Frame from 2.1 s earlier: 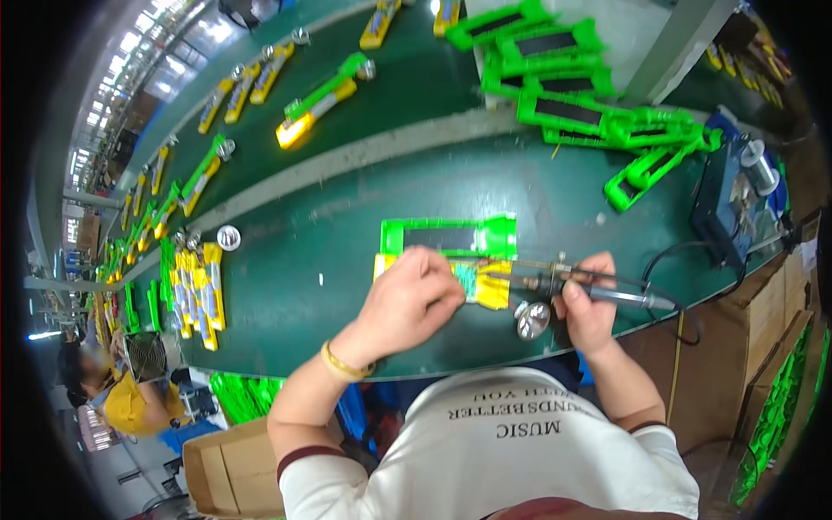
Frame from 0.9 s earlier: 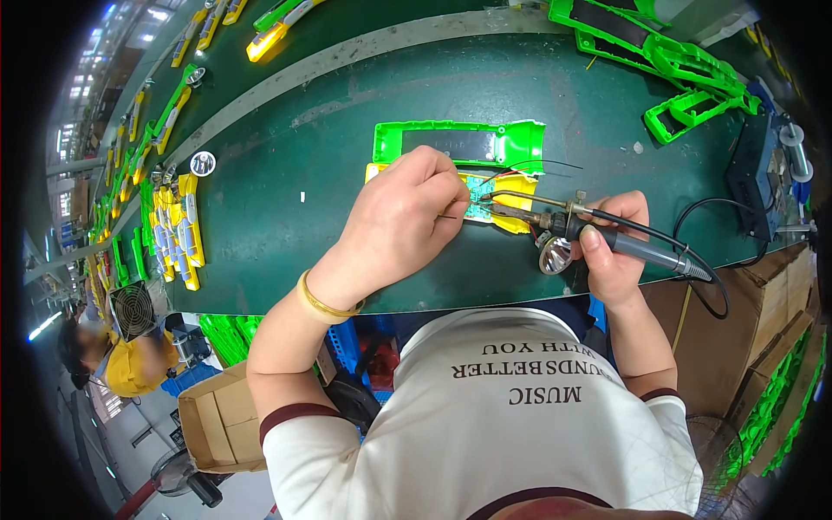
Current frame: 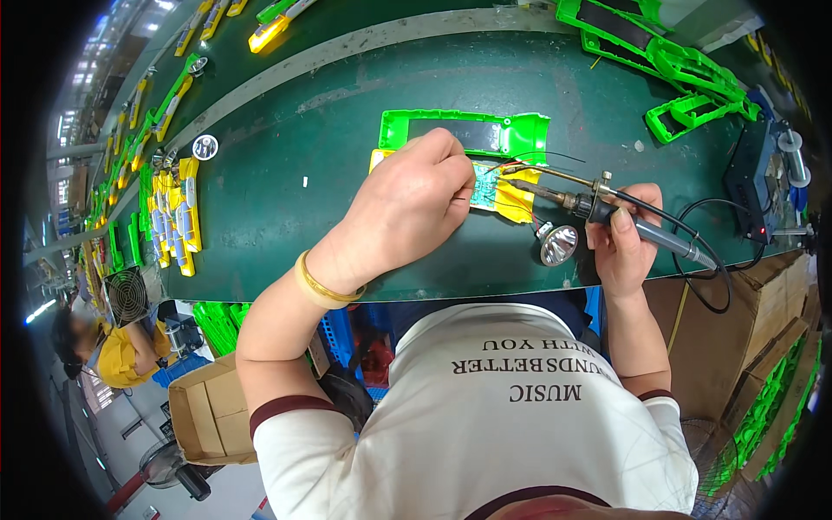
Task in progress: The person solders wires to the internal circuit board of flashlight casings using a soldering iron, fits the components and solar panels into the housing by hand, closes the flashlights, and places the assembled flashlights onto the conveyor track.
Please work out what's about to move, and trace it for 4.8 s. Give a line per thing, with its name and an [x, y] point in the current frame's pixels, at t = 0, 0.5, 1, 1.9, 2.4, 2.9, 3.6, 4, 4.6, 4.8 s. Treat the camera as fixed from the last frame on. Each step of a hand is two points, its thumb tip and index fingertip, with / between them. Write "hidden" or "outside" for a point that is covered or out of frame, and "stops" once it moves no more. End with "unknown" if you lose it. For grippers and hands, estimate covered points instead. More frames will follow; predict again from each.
soldering iron: [624, 221] [625, 225] [619, 226] [609, 230] [610, 227] [659, 207] [671, 184] [663, 172] [629, 190] [619, 184]
yellow flashlight casing with circuit board: [473, 186] [458, 184] [462, 183] [467, 180] [469, 179] [496, 192] [482, 193] [479, 199] stops
green casing with solar panel: [465, 135] [465, 135] [465, 135] [465, 135] [465, 135] [465, 135] [465, 135] [465, 135] [492, 149] [495, 147]
left hand: [458, 194]/[463, 183] [440, 213]/[446, 197] [432, 212]/[450, 196] [444, 217]/[470, 200] [446, 211]/[468, 195] [509, 162]/[507, 147] [482, 165]/[482, 156] [489, 187]/[496, 169] [481, 160]/[483, 155] [478, 160]/[485, 153]
right hand: [618, 213]/[624, 202] [622, 220]/[627, 206] [617, 220]/[623, 206] [600, 228]/[612, 211] [604, 223]/[609, 207] [682, 206]/[669, 195] [684, 178]/[674, 170] [664, 158]/[660, 149] [612, 181]/[628, 171] [598, 179]/[614, 169]

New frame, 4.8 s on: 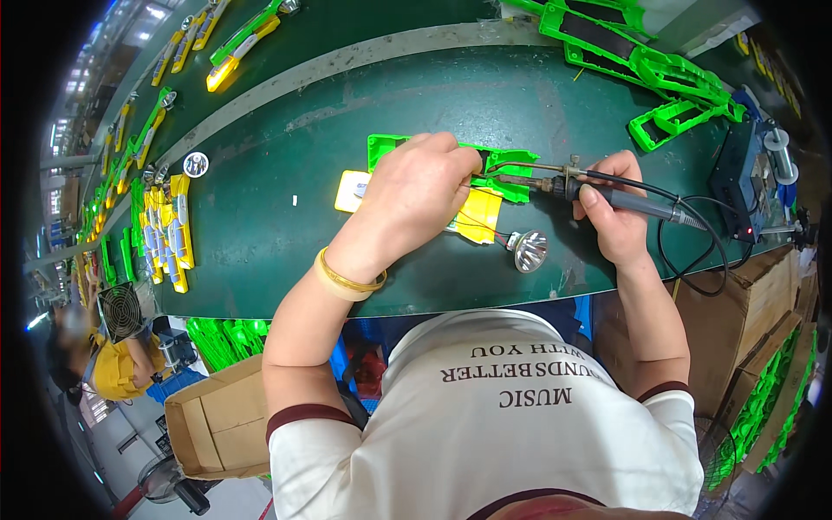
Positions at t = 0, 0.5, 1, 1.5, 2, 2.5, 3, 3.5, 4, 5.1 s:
soldering iron: [602, 195] [627, 194] [590, 133] [594, 168] [602, 173] [546, 183] [532, 186] [729, 141] [688, 122] [692, 212]
green casing with solar panel: [478, 162] [482, 167] [480, 158] [478, 187] [468, 175] [447, 176] [447, 176] [470, 182] [471, 179] [502, 183]
green casing with solar panel: hidden hidden hidden hidden hidden hidden [676, 75] [676, 75] [626, 55] [567, 94]
left hand: [462, 176]/[468, 169] [459, 178]/[465, 171] [460, 170]/[465, 166] [458, 198]/[456, 187] [397, 158]/[396, 146] [399, 171]/[402, 165] [394, 174]/[399, 169] [389, 178]/[389, 178] [385, 176]/[390, 172] [451, 148]/[460, 112]
right hand: [580, 191]/[597, 180] [628, 182]/[630, 175] [581, 119]/[578, 107] [577, 157]/[577, 152] [594, 157]/[593, 151] [510, 177]/[533, 165] [493, 183]/[517, 171] [745, 148]/[733, 119] [674, 109]/[671, 67] [700, 232]/[697, 179]

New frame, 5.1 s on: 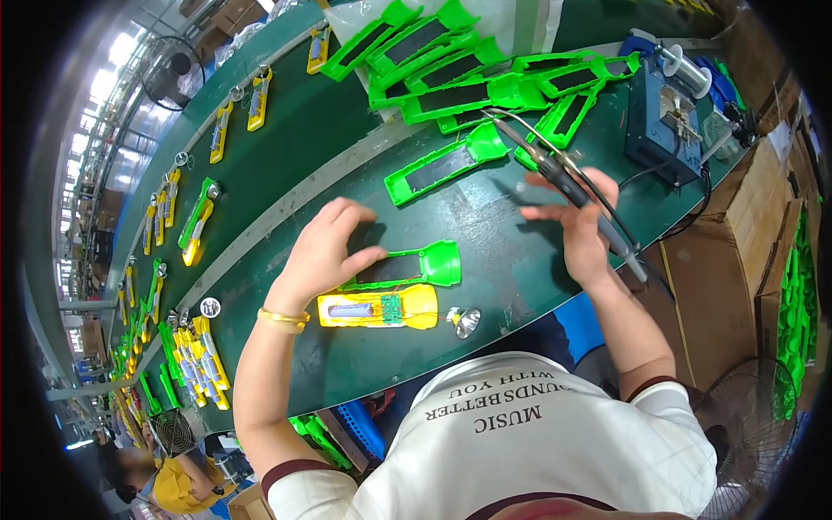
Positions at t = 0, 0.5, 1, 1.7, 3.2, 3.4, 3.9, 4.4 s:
soldering iron: [582, 201] [544, 165] [529, 170] [523, 184] [491, 266] [485, 275] [481, 269] [499, 259]
yellow flashlight casing with circuit board: [378, 308] [394, 323] [272, 167] [235, 204] stops
green casing with solar panel: [400, 268] [375, 303] [264, 138] [234, 207] stops
green casing with solar panel: [446, 164] [442, 175] [429, 176] [423, 192] [371, 255] stops
yellow flashlight casing with circuit board: [259, 100] [259, 100] [259, 100] [303, 177] [374, 290] [376, 291] [376, 291] [367, 293]
left hand: [377, 250]/[372, 221] [373, 339]/[356, 313] [268, 174]/[255, 156] [287, 222]/[276, 183] [377, 300]/[373, 294] [376, 300]/[373, 294] [376, 300]/[371, 295] [351, 299]/[337, 289]
right hand: [594, 215]/[578, 168] [534, 162]/[528, 138] [543, 174]/[528, 152] [522, 184]/[513, 163] [477, 270]/[492, 248] [465, 280]/[483, 260] [464, 276]/[478, 256] [486, 259]/[498, 240]

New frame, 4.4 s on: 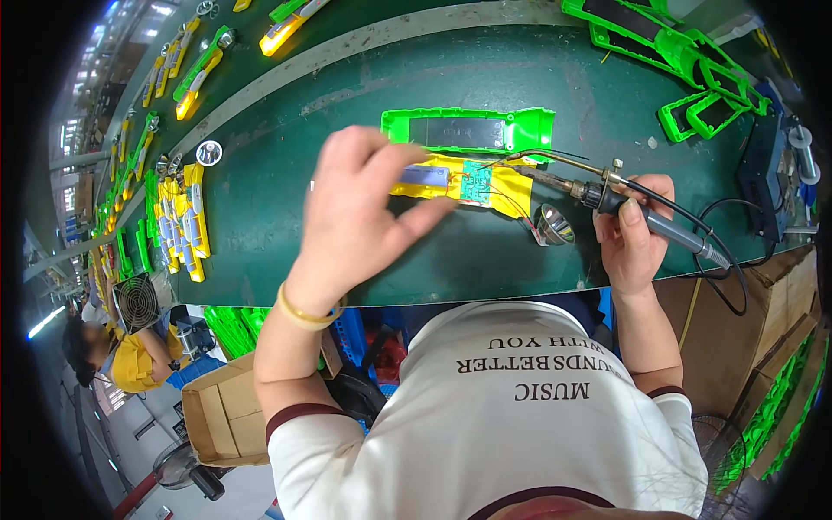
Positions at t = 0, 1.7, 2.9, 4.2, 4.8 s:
soldering iron: [633, 212] [620, 218] [624, 224] [624, 224] [603, 222]
left hand: [425, 180]/[416, 160] [454, 195]/[459, 186] [453, 204]/[453, 192] [437, 209]/[463, 195] [444, 211]/[458, 196]
right hand: [627, 206]/[634, 191] [610, 215]/[618, 198] [598, 214]/[610, 203] [612, 217]/[625, 202] [583, 220]/[602, 204]

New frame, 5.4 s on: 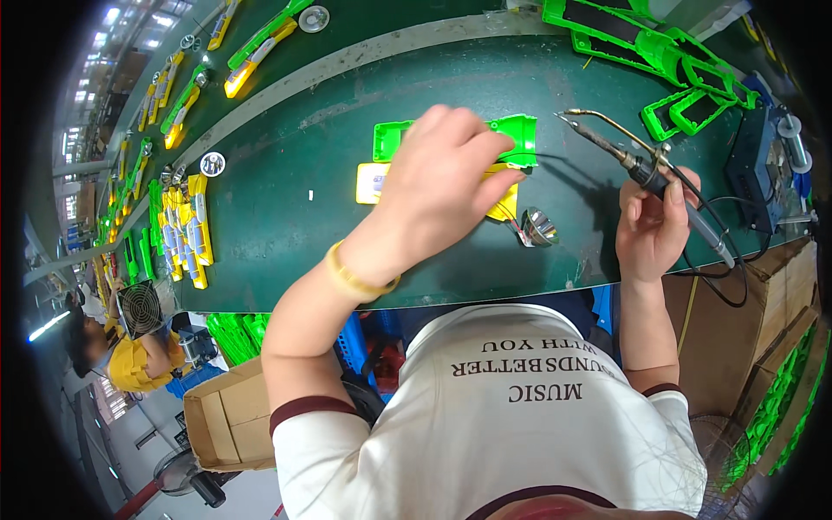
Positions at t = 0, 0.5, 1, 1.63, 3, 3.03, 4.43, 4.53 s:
soldering iron: [666, 190] [671, 186] [657, 199] [611, 195] [599, 149] [601, 149] [580, 176] [577, 175]
green casing with solar panel: [487, 135] [487, 135] [477, 151] [486, 159] [482, 169] stops
left hand: [501, 174]/[503, 150] [507, 143]/[505, 131] [468, 163]/[473, 156] [473, 172]/[479, 164] [484, 187]/[484, 183] [487, 188]/[486, 186] [422, 166]/[422, 148] [418, 160]/[422, 144]
right hand: [678, 187]/[667, 174] [683, 181]/[671, 171] [655, 188]/[653, 180] [582, 190]/[598, 180] [584, 138]/[583, 129] [586, 138]/[584, 130] [552, 174]/[571, 154] [548, 174]/[569, 157]

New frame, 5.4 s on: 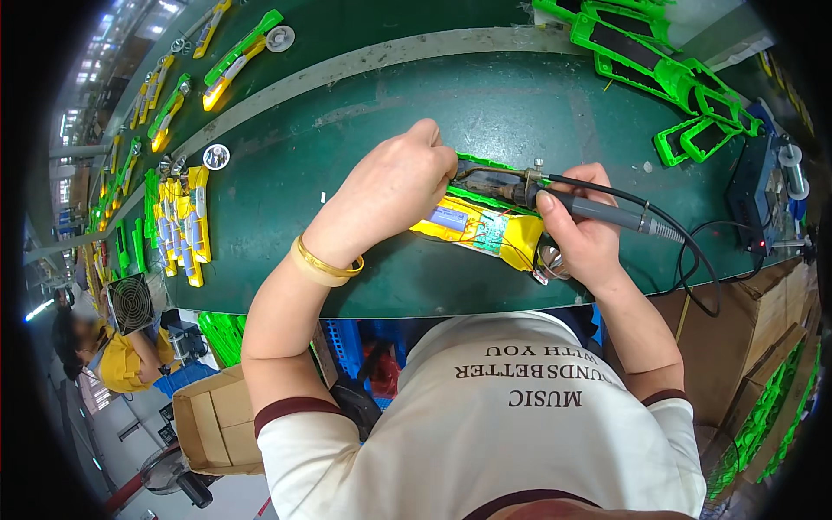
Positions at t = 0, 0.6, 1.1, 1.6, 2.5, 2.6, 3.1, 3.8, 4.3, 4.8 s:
soldering iron: [572, 205] [753, 184] [718, 129] [686, 211] [649, 203] [648, 207] [628, 189] [626, 241] [605, 245] [619, 238]
green casing with solar panel: [491, 183] [508, 193] [510, 197] [505, 224] [354, 1] stops
yellow flashlight casing with circuit board: [471, 226] [471, 226] [471, 226] [469, 250] [343, 25] stops
green casing with solar panel: [632, 51] [632, 51] [610, 97] [569, 126] [555, 128] [553, 133] [489, 166] [475, 153] stops
yellow flashlight casing with circuit board: outside outside outside outside outside outside [487, 220] [501, 213] stops
left hand: [437, 179]/[439, 173] [423, 182]/[426, 179] [425, 182]/[431, 178] [435, 256]/[451, 216] outside outside [439, 242]/[452, 192] [475, 216]/[476, 211] [463, 208]/[464, 200] [467, 207]/[468, 198]
right hand: [537, 201]/[560, 187] [759, 185]/[760, 155] [712, 107]/[711, 82] [703, 233]/[696, 188] [660, 227]/[653, 192] [656, 228]/[648, 192] [634, 181]/[611, 155] [617, 235]/[624, 219] [581, 238]/[600, 227] [610, 237]/[618, 220]

